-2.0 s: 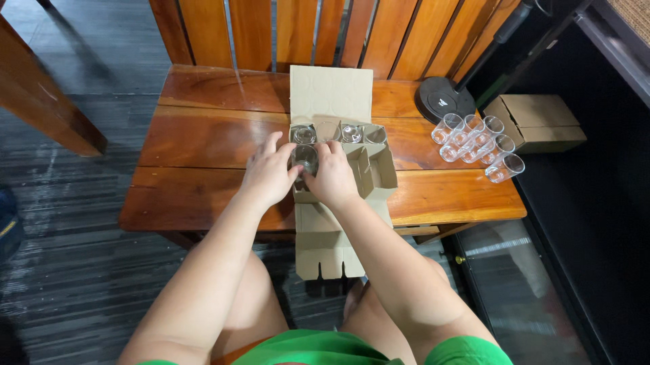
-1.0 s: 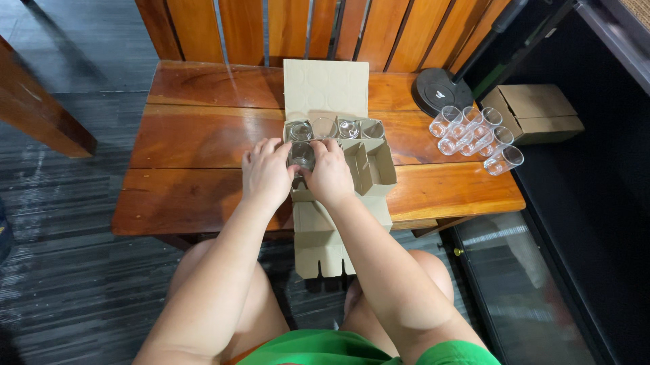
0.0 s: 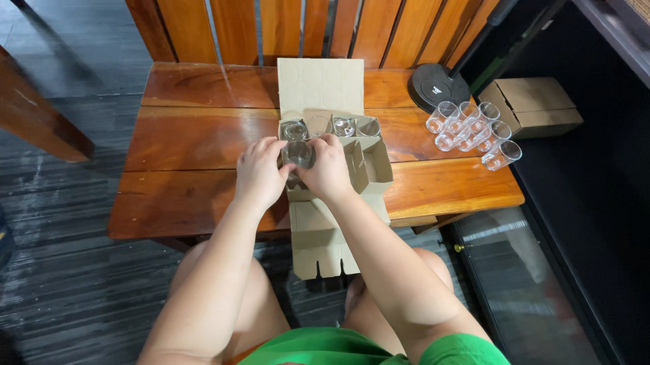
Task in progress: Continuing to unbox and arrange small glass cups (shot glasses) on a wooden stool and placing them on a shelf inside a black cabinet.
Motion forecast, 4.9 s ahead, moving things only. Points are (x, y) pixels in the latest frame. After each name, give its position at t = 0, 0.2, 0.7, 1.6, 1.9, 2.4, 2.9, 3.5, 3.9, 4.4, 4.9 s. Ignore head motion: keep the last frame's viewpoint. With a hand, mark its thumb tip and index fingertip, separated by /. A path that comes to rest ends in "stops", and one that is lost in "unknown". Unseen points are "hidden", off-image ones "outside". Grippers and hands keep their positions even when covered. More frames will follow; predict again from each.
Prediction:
clear shot glass: (298, 155) (301, 150) (375, 150) (477, 160) (479, 155) stops
left hand: (292, 166)/(285, 144) (296, 163)/(290, 137) (370, 164)/(366, 132) (475, 168)/(467, 151) (475, 163)/(467, 146) (477, 163)/(468, 148) (478, 163)/(467, 150) (454, 160)/(450, 146) (380, 151)/(378, 131) (300, 132)/(300, 121) (279, 136)/(280, 126)
right hand: (294, 169)/(310, 148) (302, 166)/(316, 144) (368, 166)/(390, 141) (471, 164)/(495, 155) (472, 159)/(497, 153) (476, 157)/(499, 157) (479, 158)/(502, 160) (453, 146)/(466, 146) (379, 137)/(383, 134) (303, 130)/(304, 123) (305, 137)/(299, 124)

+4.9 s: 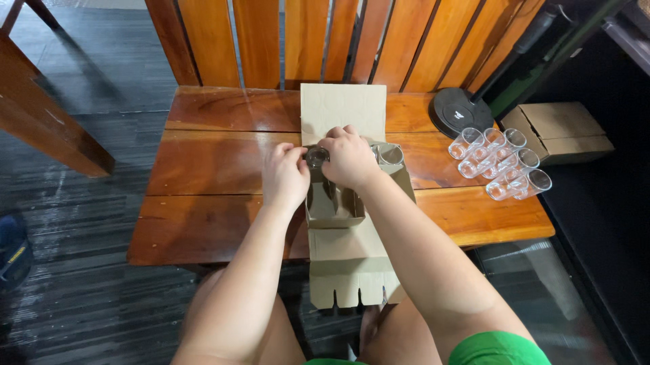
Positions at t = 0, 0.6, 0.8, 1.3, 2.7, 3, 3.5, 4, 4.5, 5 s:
clear shot glass: (317, 157) (313, 157) (313, 156) (325, 142) (485, 186) stops
left hand: (303, 162)/(304, 152) (309, 169)/(307, 151) (308, 169)/(307, 150) (308, 149)/(307, 139) (497, 201)/(480, 182) (493, 200)/(482, 179) (489, 204)/(479, 173) (492, 207)/(475, 176) (495, 210)/(476, 180) (488, 217)/(481, 188)
right hand: (330, 164)/(323, 151) (321, 165)/(326, 150) (320, 164)/(325, 150) (317, 156)/(329, 133) (483, 203)/(505, 194) (484, 199)/(501, 194) (475, 198)/(492, 193) (473, 197)/(492, 191) (474, 196)/(495, 193) (494, 203)/(511, 202)

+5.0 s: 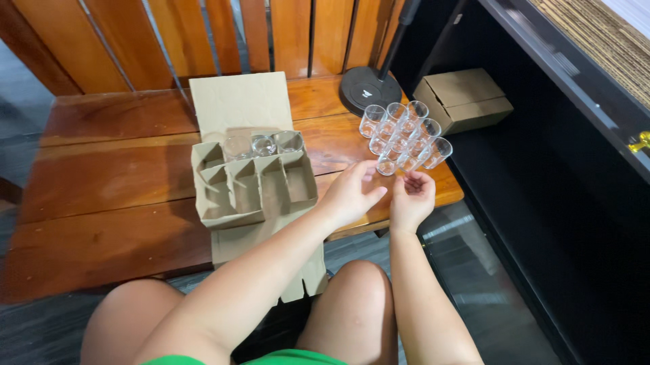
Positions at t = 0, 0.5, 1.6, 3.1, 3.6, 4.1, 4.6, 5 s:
clear shot glass: (238, 148) hidden (237, 148) (392, 188) (433, 187) (444, 180) (445, 177) (445, 173)
left hand: (384, 192)/(377, 164) (286, 157)/(287, 146) (231, 162)/(230, 142) (394, 201)/(383, 171) (433, 202)/(423, 184) (445, 189)/(435, 178) (443, 202)/(432, 177) (418, 201)/(418, 180)
right hand: (398, 176)/(412, 173) (327, 147)/(325, 139) (251, 154)/(248, 136) (385, 205)/(401, 180) (421, 192)/(445, 184) (432, 183)/(454, 177) (433, 187)/(460, 176) (427, 187)/(434, 184)

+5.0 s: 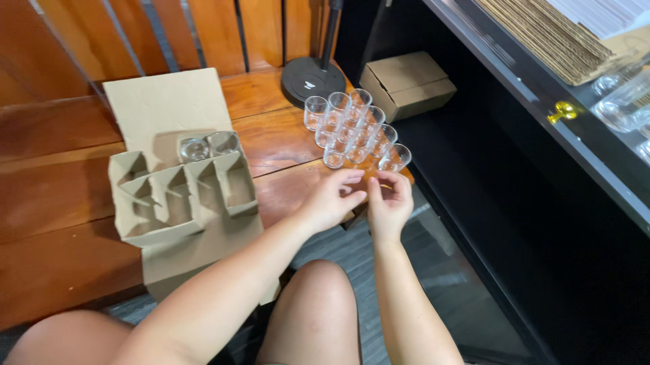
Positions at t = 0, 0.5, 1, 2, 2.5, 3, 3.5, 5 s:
clear shot glass: (222, 143) (224, 143) (225, 143) (220, 126) (264, 139) (345, 179) (371, 174) (372, 165)
left hand: (366, 192)/(365, 170) (228, 147)/(228, 137) (209, 151)/(209, 138) (217, 141)/(207, 114) (267, 160)/(253, 123) (349, 195)/(335, 166) (372, 189)/(363, 173) (367, 197)/(359, 179)
right hand: (373, 177)/(380, 173) (270, 161)/(269, 151) (241, 147)/(240, 134) (227, 142)/(233, 117) (261, 158)/(272, 129) (336, 192)/(358, 173) (359, 183)/(384, 173) (368, 180)/(387, 180)

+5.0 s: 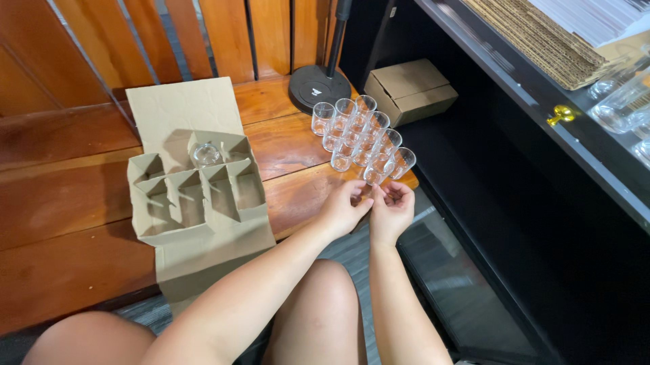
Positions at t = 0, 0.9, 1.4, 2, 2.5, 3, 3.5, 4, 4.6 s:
clear shot glass: (206, 154) (206, 154) (203, 149) (204, 148) (206, 142) (216, 129) (286, 137) (341, 170) (351, 173)
left hand: (373, 200)/(364, 183) (229, 167)/(233, 149) (185, 159)/(186, 143) (187, 162)/(191, 149) (191, 160)/(189, 141) (215, 142)/(190, 129) (285, 148)/(280, 137) (342, 187)/(334, 162) (351, 188)/(340, 166)
right hand: (374, 183)/(392, 184) (238, 146)/(232, 142) (205, 156)/(206, 141) (201, 161)/(208, 141) (195, 159)/(202, 137) (219, 139)/(229, 118) (288, 154)/(310, 126) (337, 183)/(358, 167) (347, 185)/(364, 175)

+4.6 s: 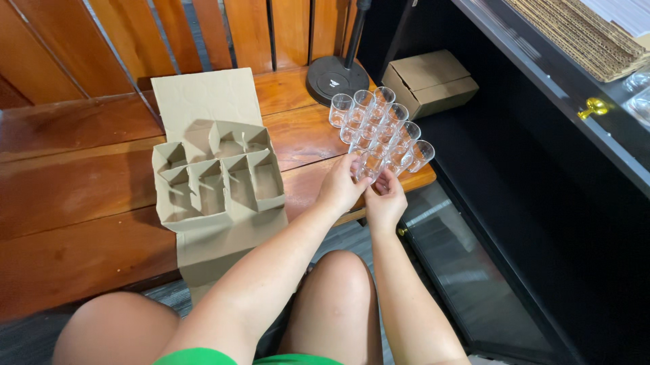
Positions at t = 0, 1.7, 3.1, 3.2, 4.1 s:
cardboard box with dividers: (218, 180) (218, 180) (215, 181) (214, 183) (205, 178)
left hand: (369, 182)/(358, 159) outside (165, 308)/(178, 277) (159, 305)/(177, 275) (156, 201)/(148, 187)
right hand: (365, 179)/(383, 169) (300, 225)/(306, 223) (295, 248)/(289, 245) (293, 250)/(282, 248) (249, 187)/(248, 166)

